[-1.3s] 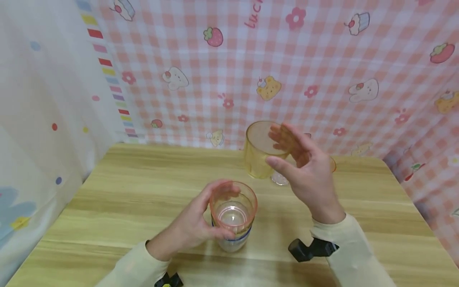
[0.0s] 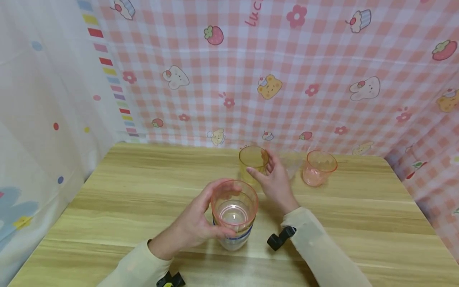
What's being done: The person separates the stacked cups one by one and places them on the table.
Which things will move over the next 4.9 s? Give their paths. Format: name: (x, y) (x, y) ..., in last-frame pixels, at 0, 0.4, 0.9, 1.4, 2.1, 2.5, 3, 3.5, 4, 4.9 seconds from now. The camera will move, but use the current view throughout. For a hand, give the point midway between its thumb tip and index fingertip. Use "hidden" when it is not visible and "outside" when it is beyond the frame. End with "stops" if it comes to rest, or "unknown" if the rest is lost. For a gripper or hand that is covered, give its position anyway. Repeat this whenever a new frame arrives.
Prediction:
right hand: (255, 157) (253, 158) (250, 159) (253, 162) (259, 166) (261, 167) (262, 168) (261, 171) (259, 179) (245, 197)

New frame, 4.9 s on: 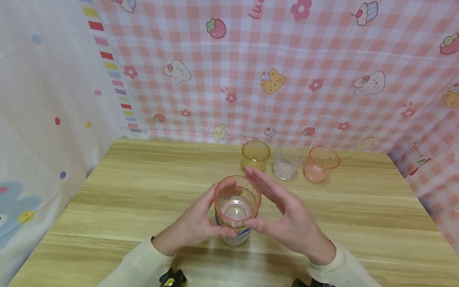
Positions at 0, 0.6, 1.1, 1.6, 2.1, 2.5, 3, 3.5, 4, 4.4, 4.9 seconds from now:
pink plastic cup: (237, 203) (237, 203) (238, 202) (238, 202) (237, 197) (240, 193) (243, 186) (244, 178) (245, 163) (244, 155) (238, 155)
right hand: (248, 193) (242, 196) (239, 197) (240, 195) (240, 193) (242, 188) (246, 182) (247, 173) (248, 157) (246, 151) (240, 150)

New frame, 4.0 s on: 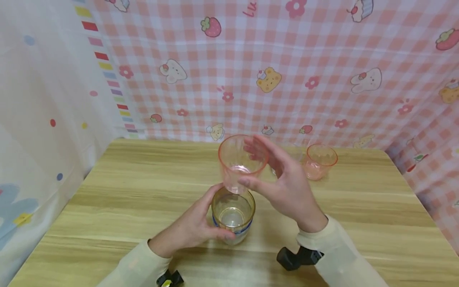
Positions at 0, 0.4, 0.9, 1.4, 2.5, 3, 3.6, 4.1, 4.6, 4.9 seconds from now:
pink plastic cup: (242, 163) (240, 154) (235, 154) (232, 156) (227, 164) (225, 167) (224, 168) (222, 165) (222, 164) (220, 162)
right hand: (244, 157) (242, 150) (236, 149) (234, 149) (230, 157) (227, 162) (226, 162) (226, 158) (222, 162) (223, 161)

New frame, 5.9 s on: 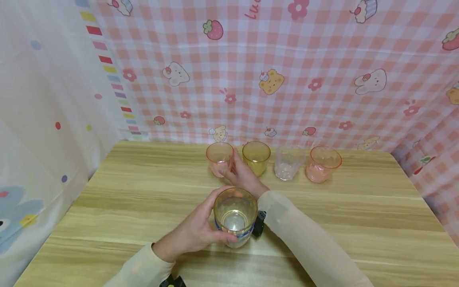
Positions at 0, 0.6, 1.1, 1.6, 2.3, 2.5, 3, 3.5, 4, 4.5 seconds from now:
right hand: (225, 157) (227, 156) (225, 158) (227, 166) (248, 178) (253, 180) (251, 197) (242, 206) stops

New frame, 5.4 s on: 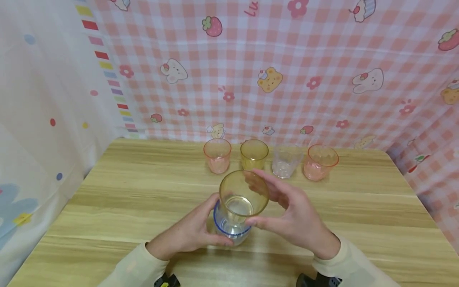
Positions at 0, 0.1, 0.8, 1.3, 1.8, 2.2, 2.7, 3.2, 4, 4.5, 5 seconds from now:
amber plastic cup: (242, 199) (245, 197) (266, 194) (281, 193) (288, 193) (298, 194) (310, 192) (319, 194) (329, 194) stops
right hand: (248, 194) (251, 192) (271, 189) (283, 189) (291, 189) (299, 187) (311, 186) (320, 185) (330, 188) (334, 185) (335, 183)

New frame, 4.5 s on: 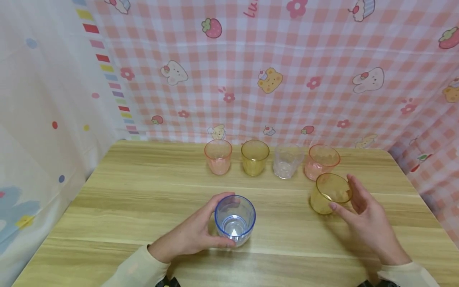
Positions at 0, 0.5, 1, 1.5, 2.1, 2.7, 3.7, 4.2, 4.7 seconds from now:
right hand: (336, 185) (336, 183) (315, 187) (291, 191) (263, 199) (242, 211) (236, 212) (237, 212) (240, 208)

